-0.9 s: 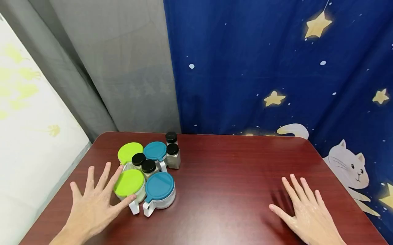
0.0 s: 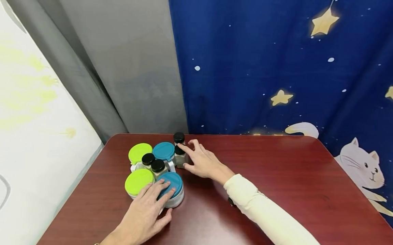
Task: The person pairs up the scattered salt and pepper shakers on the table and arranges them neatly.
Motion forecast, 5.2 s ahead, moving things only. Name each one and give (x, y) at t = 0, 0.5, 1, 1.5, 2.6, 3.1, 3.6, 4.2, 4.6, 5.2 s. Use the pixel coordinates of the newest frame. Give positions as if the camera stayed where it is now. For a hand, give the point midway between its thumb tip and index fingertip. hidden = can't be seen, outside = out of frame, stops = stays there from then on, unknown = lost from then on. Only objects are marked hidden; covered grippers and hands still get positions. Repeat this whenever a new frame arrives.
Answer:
blue-lidded seasoning jar: (170, 190) (170, 195) (174, 196) (177, 197) (231, 187) (262, 171) (273, 160) stops
square black-capped shaker: (181, 157) (193, 170) (195, 191) (198, 191) (253, 186) (282, 171) (292, 160) stops
left hand: (170, 201) (172, 206) (170, 201) (172, 200) (228, 191) (259, 175) (271, 163) (274, 163) (264, 161) (235, 174)
right hand: (178, 154) (185, 168) (189, 187) (193, 189) (247, 184) (276, 169) (287, 153) (290, 151) (304, 144) (281, 159)

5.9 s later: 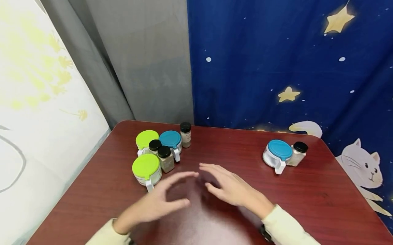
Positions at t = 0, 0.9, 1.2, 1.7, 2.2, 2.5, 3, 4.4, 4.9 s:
green-lidded seasoning jar: (147, 170) (148, 171) (148, 172) (150, 177) (161, 180) (176, 181) (210, 185) (290, 190) (297, 191)
square black-capped shaker: (166, 159) (167, 165) (167, 167) (169, 174) (181, 178) (197, 180) (233, 186) (312, 192) (320, 192)
left hand: (188, 186) (142, 175) (142, 176) (145, 181) (157, 184) (172, 185) (206, 190) (283, 195) (290, 197)
right hand: (198, 176) (161, 165) (161, 166) (162, 171) (174, 175) (190, 176) (225, 183) (307, 188) (315, 189)

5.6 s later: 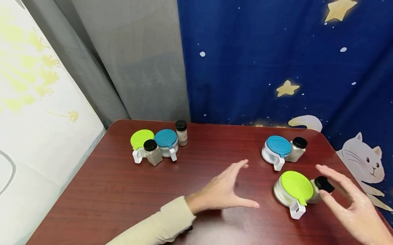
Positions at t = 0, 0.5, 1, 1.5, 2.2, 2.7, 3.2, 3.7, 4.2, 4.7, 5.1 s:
green-lidded seasoning jar: (142, 142) (142, 142) (142, 142) (142, 143) (141, 162) (142, 164) (145, 165) (164, 171) (203, 159) (225, 147) (231, 144)
square black-capped shaker: (153, 152) (153, 152) (153, 152) (152, 154) (160, 161) (161, 164) (165, 165) (185, 170) (223, 160) (243, 147) (248, 145)
left hand: (252, 182) (197, 199) (127, 140) (141, 136) (139, 165) (138, 168) (141, 169) (159, 173) (198, 162) (220, 151) (226, 147)
right hand: (318, 181) (258, 202) (198, 185) (149, 153) (154, 158) (154, 160) (157, 160) (178, 162) (218, 154) (240, 142) (247, 139)

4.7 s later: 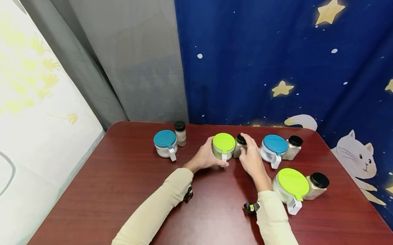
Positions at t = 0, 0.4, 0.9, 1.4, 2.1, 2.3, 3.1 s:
square black-capped shaker: (240, 146) (245, 144) stops
blue-lidded seasoning jar: (166, 144) (166, 144) (166, 144) (166, 144) (166, 143) (167, 143) (178, 163)
round black-capped shaker: (181, 133) (181, 133) (181, 133) (181, 133) (182, 136) (182, 137) (198, 157)
left hand: (218, 150) (224, 147) (218, 144) (171, 118) (161, 141) (163, 144) (174, 165)
right hand: (238, 141) (244, 138) (226, 135) (185, 139) (176, 132) (177, 133) (192, 153)

